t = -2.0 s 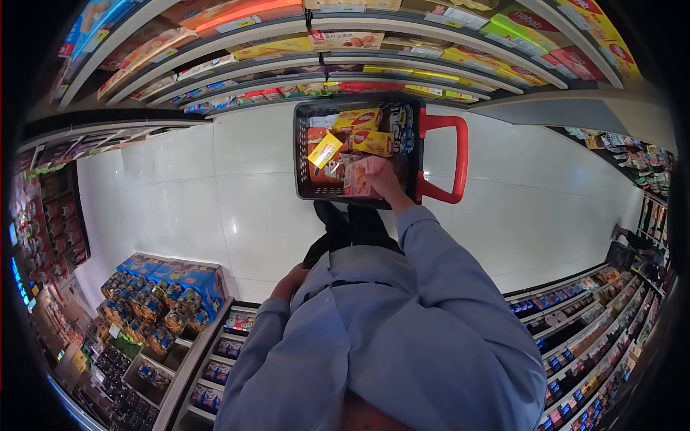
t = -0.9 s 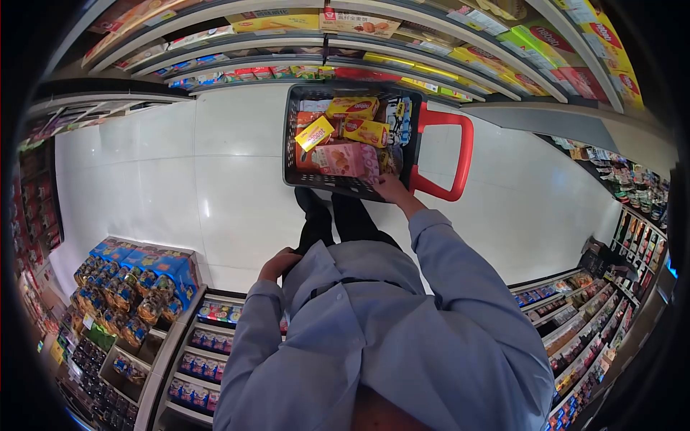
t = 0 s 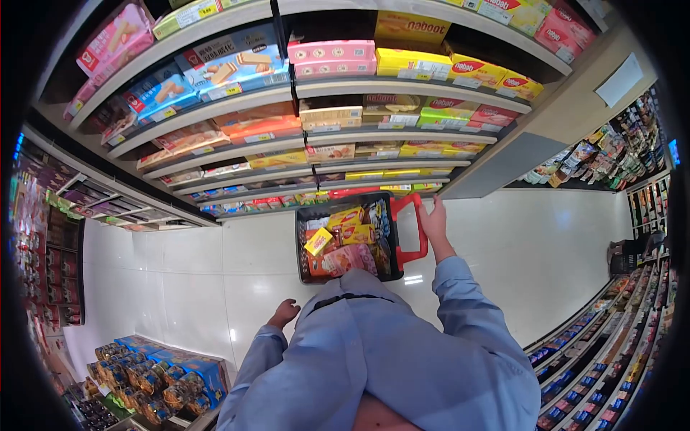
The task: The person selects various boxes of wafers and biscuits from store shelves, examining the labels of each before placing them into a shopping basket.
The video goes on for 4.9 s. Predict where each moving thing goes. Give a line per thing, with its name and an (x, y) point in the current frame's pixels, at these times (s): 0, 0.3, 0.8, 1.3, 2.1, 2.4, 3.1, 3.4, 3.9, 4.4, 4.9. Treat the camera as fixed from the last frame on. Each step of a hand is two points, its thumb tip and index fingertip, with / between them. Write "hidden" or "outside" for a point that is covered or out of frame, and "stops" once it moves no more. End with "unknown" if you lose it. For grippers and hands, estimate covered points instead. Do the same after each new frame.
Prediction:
black shopping basket with red handle: (348, 237) (346, 237) (329, 240) (326, 238) (315, 246) stops
light blue dual flavour wafer box: (237, 69) (237, 69) (237, 69) (237, 69) (237, 69) (237, 69) (220, 67) (196, 92) (243, 213) (308, 211) (323, 205)
left hand: (299, 307)/(294, 301) (294, 314)/(289, 309) (288, 305)/(283, 301) (255, 301)/(253, 296) (246, 303)/(246, 299) (238, 300)/(239, 295) (239, 310)/(240, 305) (233, 295)/(233, 289) (179, 229)/(194, 210) (240, 234)/(256, 216) (291, 249)/(280, 222)
right hand: (424, 205)/(433, 196) (408, 223)/(407, 223) (385, 219)/(386, 220) (392, 221)/(397, 221) (335, 173)/(347, 156) (244, 68)/(237, 46) (247, 64)/(240, 45) (224, 97)/(218, 71) (283, 183)/(291, 159) (382, 210)/(369, 195) (366, 244)/(380, 202)

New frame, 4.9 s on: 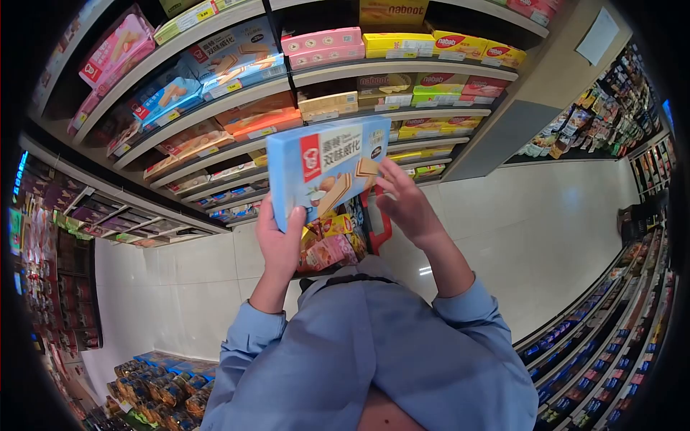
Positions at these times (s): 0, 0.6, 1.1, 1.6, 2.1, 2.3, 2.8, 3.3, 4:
black shopping basket with red handle: (334, 235) (334, 235) (334, 235) (334, 235) (334, 235) (334, 235) (334, 235) (334, 235) (304, 234)
light blue dual flavour wafer box: (330, 169) (356, 167) (354, 176) (347, 187) (312, 215) (305, 232) (322, 254) (274, 257) (274, 257)
left hand: (303, 209)/(290, 187) (295, 197)/(268, 166) (285, 194)/(287, 176) (293, 192)/(294, 176) (312, 229)/(305, 204) (307, 245)/(305, 228) (240, 346)/(236, 344) (252, 291)/(253, 287) (242, 303)/(241, 300)
right hand: (375, 197)/(383, 161) (421, 183)/(401, 171) (431, 172)/(406, 163) (419, 172)/(399, 168) (303, 201)/(302, 205) (309, 224)/(312, 224) (310, 244)/(323, 238) (337, 199)/(342, 184) (350, 218)/(358, 216)

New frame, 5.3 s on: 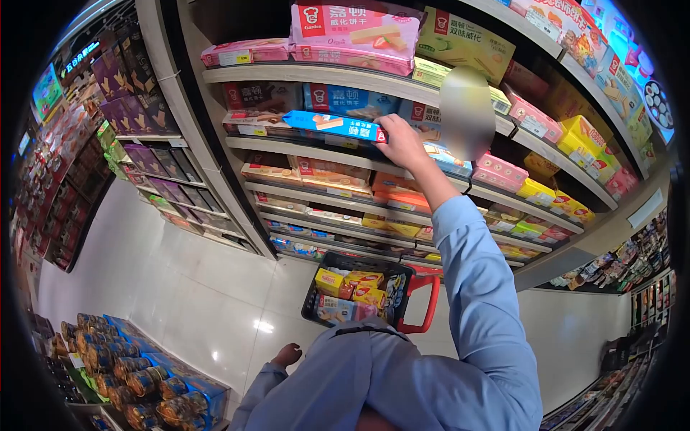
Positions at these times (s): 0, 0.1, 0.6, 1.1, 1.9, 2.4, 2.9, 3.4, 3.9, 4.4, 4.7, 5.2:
bright blue milk wafer pack: (335, 126) (339, 125) (397, 268) (447, 299) (452, 306) (486, 314) (482, 327) (441, 328) (390, 314) (382, 297) (380, 293) (370, 282)
left hand: (301, 351)/(299, 348) (303, 341)/(300, 336) (340, 268)/(344, 247) (414, 285)/(411, 275) (453, 322)/(442, 301) (484, 353)/(497, 325) (453, 327)/(448, 314) (432, 343)/(438, 324) (352, 357)/(350, 343) (245, 392)/(242, 385) (283, 333)/(283, 327) (253, 360)/(251, 355)
right hand: (377, 143)/(377, 121) (379, 143)/(383, 123) (457, 246)/(455, 238) (499, 301)/(491, 288) (499, 314)/(504, 296) (498, 325)/(486, 312) (516, 328)/(498, 315) (454, 327)/(437, 325) (391, 314)/(392, 310) (389, 301)/(395, 297) (387, 311)/(393, 303) (387, 300)/(393, 294)

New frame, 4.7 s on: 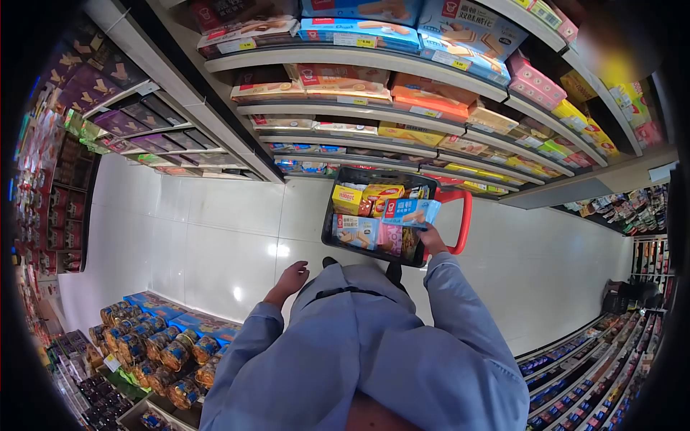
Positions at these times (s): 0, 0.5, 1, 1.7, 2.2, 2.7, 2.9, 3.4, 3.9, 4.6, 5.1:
bright blue milk wafer pack: (411, 212) (405, 203) stops
cream and orange wafer pack: (345, 83) (345, 83) (345, 83) (345, 83) (345, 83) (346, 84) (343, 85) (342, 97) (380, 236) (460, 227) (474, 223)
left hand: (309, 271)/(307, 263) (280, 303)/(276, 298) (292, 280)/(289, 274) (313, 273)/(310, 267) (298, 177)/(294, 156) (318, 84)/(322, 66) (315, 84)/(319, 70) (325, 106)/(313, 95) (358, 228)/(357, 227) (438, 231)/(432, 214) (484, 248)/(474, 229)
right hand: (416, 230)/(420, 221) (417, 219)/(422, 211) (456, 221)/(463, 220) (448, 226)/(457, 219) (443, 226)/(461, 209) (444, 273)/(454, 264) (454, 278)/(463, 271) (449, 254)/(454, 245) (451, 226)/(435, 211) (525, 247)/(518, 226) (508, 256)/(525, 233)

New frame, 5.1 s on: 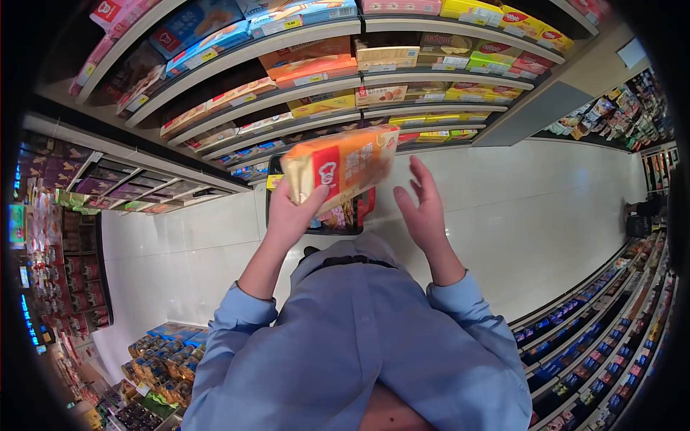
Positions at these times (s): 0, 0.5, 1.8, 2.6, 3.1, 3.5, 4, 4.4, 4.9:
cream and orange wafer pack: (341, 167) (316, 175) (302, 212) (294, 214) stops
orange savory wafer box: (312, 66) (312, 66) (312, 66) (312, 66) (302, 64) (304, 65) (301, 74) (267, 132) (224, 176)
left hand: (327, 189)/(319, 173) (300, 216)/(288, 181) (267, 240)/(271, 231) (259, 230)/(259, 225) (247, 262)/(246, 259) (255, 254)/(254, 249) (253, 228)/(252, 222) (215, 175)/(216, 161) (176, 193)/(195, 183)
right hand: (395, 192)/(418, 157) (354, 187)/(348, 169) (299, 210)/(308, 206) (331, 78)/(339, 71) (329, 46)/(342, 42) (322, 50)/(329, 43) (330, 76)/(338, 62) (307, 110)/(309, 101) (241, 160)/(244, 152)

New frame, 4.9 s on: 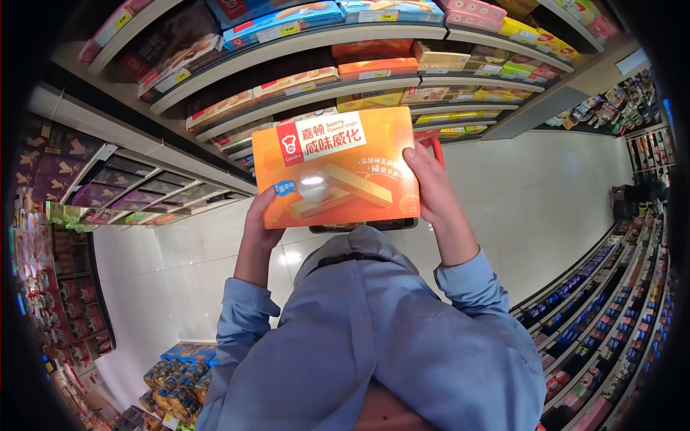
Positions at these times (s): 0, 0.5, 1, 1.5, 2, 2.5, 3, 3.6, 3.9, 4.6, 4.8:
black shopping basket with red handle: (364, 215) (364, 215) (364, 215) (364, 215) (364, 215) (364, 215) (364, 215) (361, 185) (362, 184) (394, 183) (404, 180)
orange savory wafer box: (336, 167) (308, 163) (331, 160) (354, 169) (373, 205) (349, 217) (342, 217) stops
left hand: (269, 188)/(287, 176) (267, 208)/(259, 185) (331, 236)/(322, 195) (291, 184)/(300, 166) (304, 253)/(297, 248) (301, 282)/(295, 278) (293, 265)/(289, 261) (295, 282)/(292, 277) (316, 277)/(309, 274) (399, 252)/(389, 248) (385, 278)/(378, 275)
right hand: (409, 148)/(394, 140) (332, 215)/(360, 171) (357, 195)/(351, 174) (416, 155)/(405, 142) (388, 187)/(392, 182) (368, 190)/(370, 188) (392, 174)/(394, 167) (437, 181)/(442, 178) (434, 167)/(434, 166) (465, 152)/(464, 151) (476, 150)/(476, 149)

